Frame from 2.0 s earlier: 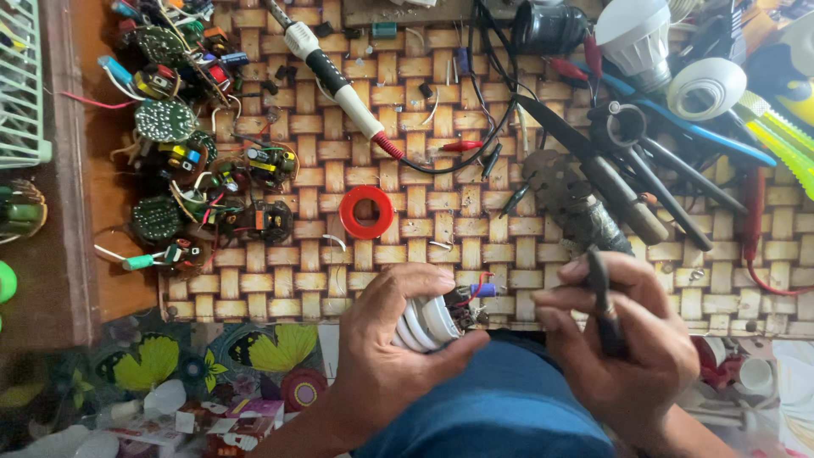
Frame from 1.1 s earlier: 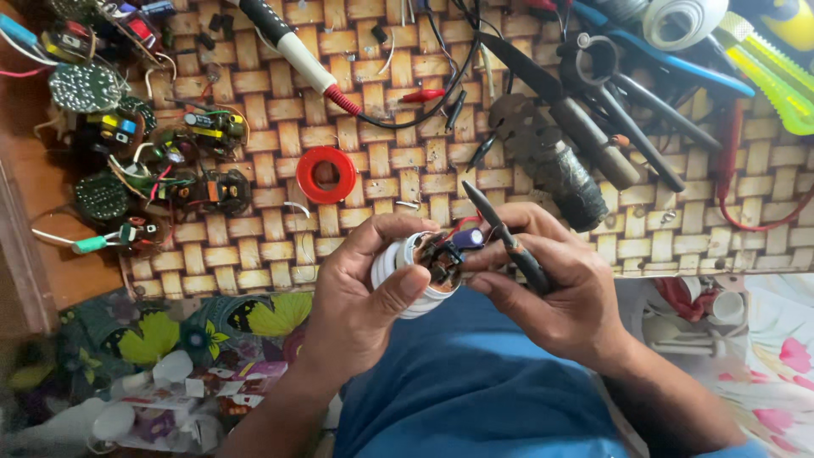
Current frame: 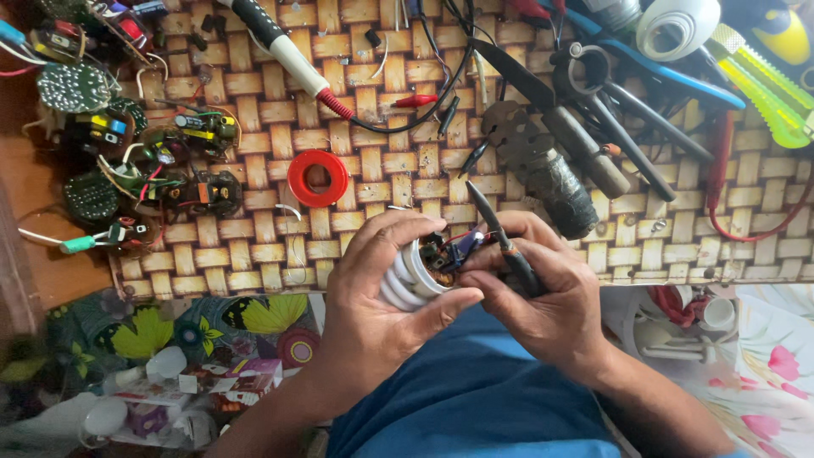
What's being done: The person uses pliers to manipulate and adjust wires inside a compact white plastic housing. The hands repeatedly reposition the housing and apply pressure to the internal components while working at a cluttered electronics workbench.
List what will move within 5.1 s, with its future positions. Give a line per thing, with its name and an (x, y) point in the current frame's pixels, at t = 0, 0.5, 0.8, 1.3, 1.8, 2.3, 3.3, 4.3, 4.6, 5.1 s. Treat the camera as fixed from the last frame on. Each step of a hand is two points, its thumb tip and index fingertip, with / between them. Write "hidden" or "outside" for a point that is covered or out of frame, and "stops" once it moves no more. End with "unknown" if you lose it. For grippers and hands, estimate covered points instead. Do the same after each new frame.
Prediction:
white spiral CFL bulb with exposed circuit board: (424, 267) (404, 271) (402, 270) (404, 271) (407, 270) (410, 274) (409, 279) (409, 279) (411, 280) (409, 286)
needle-nose pliers with black handles: (506, 244) (525, 280) (503, 287) (497, 286) (498, 288) (500, 292) stops
left hand: (472, 292)/(435, 225) (444, 276)/(417, 230) (439, 276)/(413, 229) (440, 272)/(416, 230) (441, 278)/(419, 228) (432, 293)/(421, 234) (440, 294)/(420, 240) (437, 299)/(421, 240) (445, 301)/(424, 241) (439, 300)/(423, 253)
right hand: (469, 272)/(468, 272) (512, 298)/(530, 287) (495, 305)/(513, 290) (487, 309)/(505, 290) (486, 310)/(509, 294) (496, 301)/(527, 295) (490, 314)/(510, 296) stops

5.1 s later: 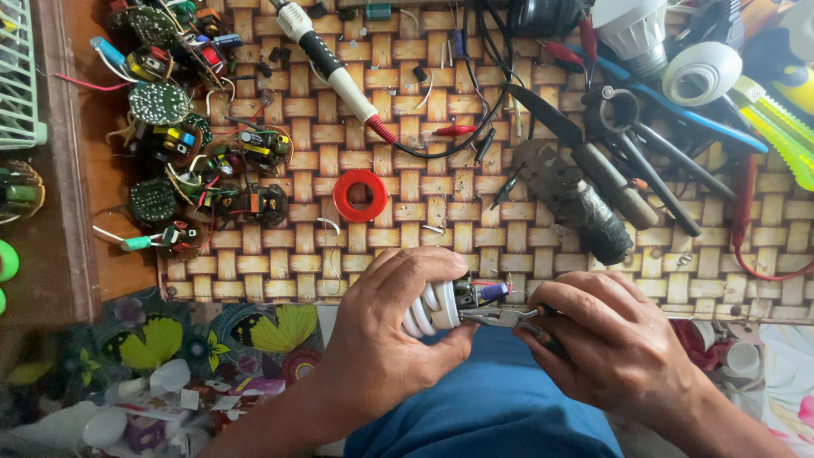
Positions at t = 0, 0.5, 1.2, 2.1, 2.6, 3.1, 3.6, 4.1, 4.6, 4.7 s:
white spiral CFL bulb with exposed circuit board: (444, 304) (440, 311) (430, 302) (438, 313) (436, 311) (437, 311) (437, 312) (435, 320) stops
needle-nose pliers with black handles: (527, 319) (524, 317) (532, 315) (520, 324) (518, 324) (517, 324) (518, 324) (515, 331) stops
left hand: (470, 320)/(460, 272) (463, 327)/(451, 282) (463, 323)/(440, 274) (468, 323)/(455, 282) (468, 323)/(452, 281) (467, 325)/(452, 281) (468, 329)/(451, 281) (466, 332)/(454, 287) (461, 336)/(448, 292) (457, 340)/(447, 293)
right hand: (518, 331)/(539, 323) (520, 323)/(540, 311) (525, 325)/(539, 309) (508, 342)/(524, 325) (507, 342)/(524, 326) (506, 339)/(524, 323) (504, 337)/(520, 318) (507, 344)/(524, 329) (513, 335)/(536, 321) (517, 335)/(531, 311)

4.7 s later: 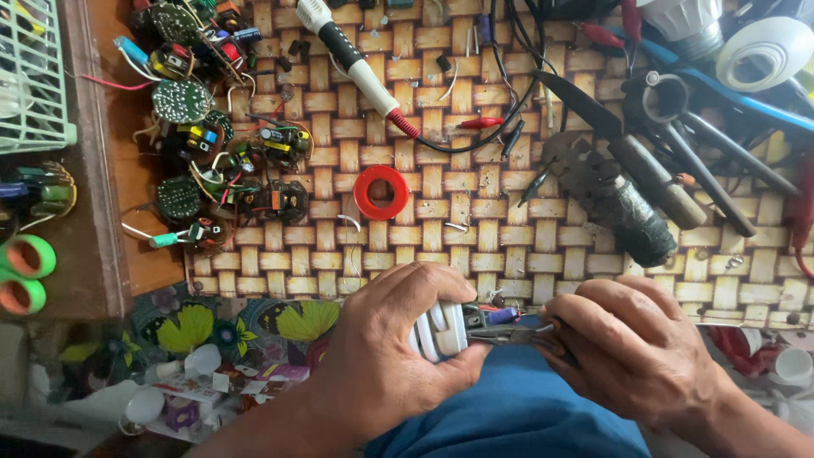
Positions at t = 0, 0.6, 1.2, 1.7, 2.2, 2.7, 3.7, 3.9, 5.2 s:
white spiral CFL bulb with exposed circuit board: (450, 327) (444, 323) (445, 325) (446, 324) (442, 329) (435, 329) (432, 322) (436, 320) (437, 311)
needle-nose pliers with black handles: (535, 336) (534, 330) (533, 333) (533, 335) (530, 333) (529, 337) (532, 332) (527, 326) (527, 319)
left hand: (478, 346)/(467, 296) (472, 331)/(460, 291) (472, 334)/(461, 292) (478, 338)/(458, 293) (471, 347)/(458, 298) (473, 359)/(452, 314) (465, 326)/(439, 290) (463, 320)/(449, 287) (464, 320)/(446, 280)
right hand: (542, 340)/(558, 316) (524, 346)/(538, 319) (522, 349)/(537, 323) (522, 347)/(540, 331) (535, 338)/(552, 310) (528, 317)/(544, 303) (519, 346)/(535, 334) (512, 344)/(532, 327) (518, 330)/(542, 324)

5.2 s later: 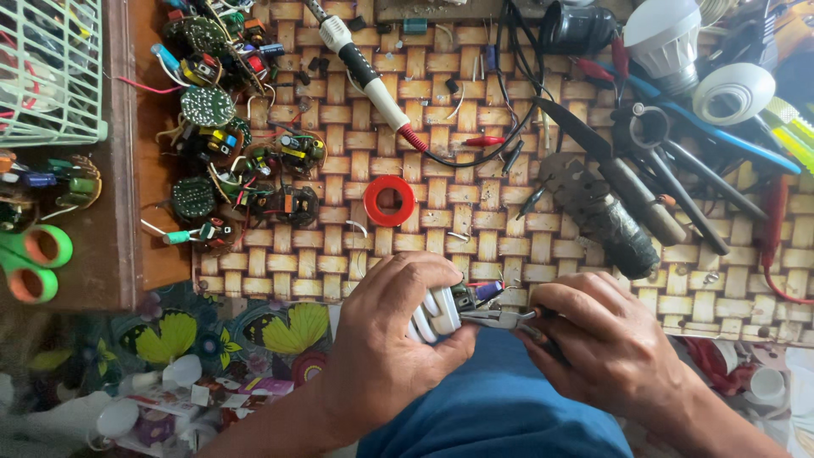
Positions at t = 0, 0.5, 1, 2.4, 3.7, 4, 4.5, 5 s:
white spiral CFL bulb with exposed circuit board: (444, 309) (445, 307) (442, 322) (446, 311) (446, 275) (451, 261) (461, 260) (472, 273)
needle-nose pliers with black handles: (527, 322) (527, 319) (529, 326) (533, 318) (531, 287) (561, 265) (578, 268) (559, 296)
left hand: (468, 320)/(454, 280) (480, 328)/(458, 279) (477, 344)/(458, 301) (472, 315)/(454, 284) (476, 276)/(456, 241) (480, 256)/(455, 227) (494, 261)/(465, 224) (500, 271)/(476, 234)
right hand: (518, 332)/(540, 326) (525, 322)/(545, 318) (536, 324)/(547, 307) (523, 328)/(544, 320) (539, 296)/(551, 289) (557, 277)/(572, 271) (572, 288)/(580, 288) (548, 306)/(561, 305)

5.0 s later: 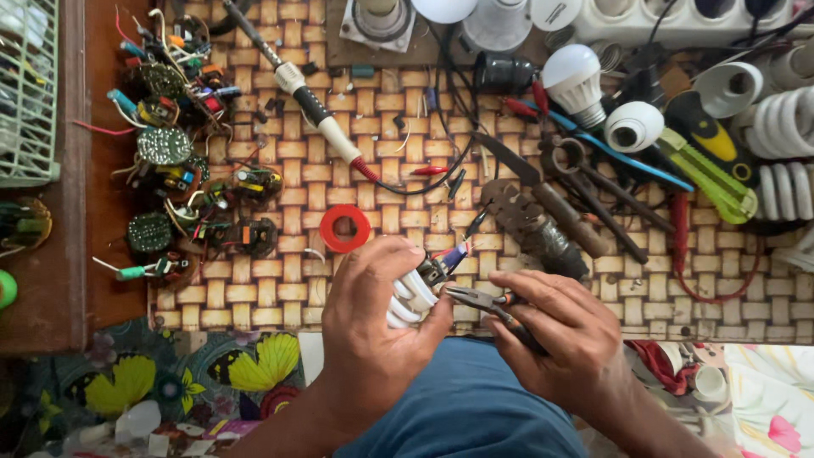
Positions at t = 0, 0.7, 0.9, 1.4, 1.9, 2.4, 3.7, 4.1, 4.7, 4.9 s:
white spiral CFL bulb with exposed circuit board: (417, 290) (417, 292) (416, 291) (416, 293) (414, 294) (418, 295) (423, 304) (425, 308) stops
needle-nose pliers with black handles: (500, 308) (493, 308) (491, 306) (491, 312) (489, 317) (489, 314) (478, 309) (474, 307) (489, 302) (494, 304)
left hand: (444, 288)/(418, 254) (441, 284)/(420, 258) (439, 286)/(415, 258) (436, 285)/(417, 261) (436, 302)/(421, 264) (439, 303)/(424, 267) (453, 306)/(431, 273) (453, 307)/(435, 277) (451, 315)/(434, 278) (464, 324)/(437, 280)
right hand: (490, 317)/(502, 315) (484, 322)/(498, 326) (483, 320)/(497, 317) (479, 321)/(508, 331) (482, 331)/(510, 335) (477, 322)/(503, 329) (454, 324)/(468, 310) (453, 314)/(471, 316) (461, 313)/(480, 313) (464, 320)/(475, 310)

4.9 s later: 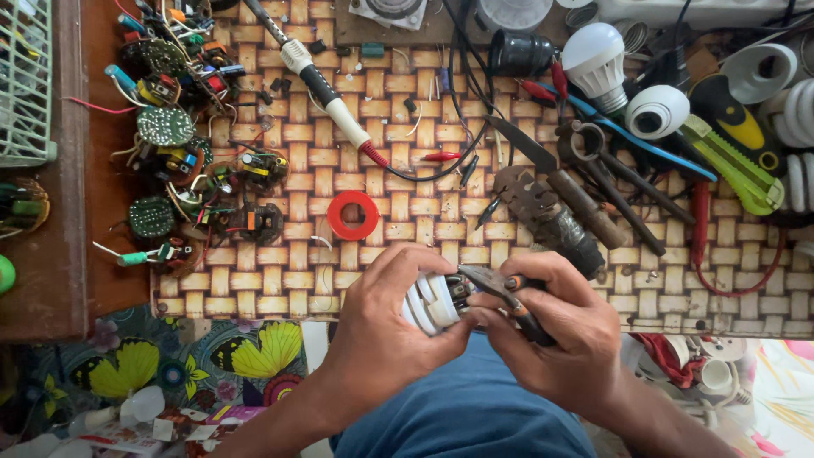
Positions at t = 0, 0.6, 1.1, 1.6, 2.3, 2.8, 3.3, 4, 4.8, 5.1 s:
white spiral CFL bulb with exposed circuit board: (439, 300) (430, 308) (429, 310) (431, 311) (429, 313) (413, 306) (424, 317) stops
needle-nose pliers with black handles: (507, 295) (520, 332) (516, 331) (518, 330) (520, 330) (534, 330) (515, 332) stops
left hand: (477, 315)/(449, 270) (447, 322)/(443, 273) (448, 324)/(444, 276) (449, 326)/(448, 277) (445, 333)/(444, 281) (443, 323)/(429, 278) (442, 327)/(436, 283) (440, 323)/(442, 285) (441, 323)/(441, 280) (446, 314)/(440, 281)
right hand: (477, 311)/(488, 301) (512, 347)/(530, 332) (511, 345)/(533, 339) (512, 345)/(537, 335) (527, 323)/(539, 308) (536, 328)/(537, 319) (506, 351)/(523, 328) (505, 346)/(533, 334) (505, 349)/(527, 335) (505, 347)/(526, 336)

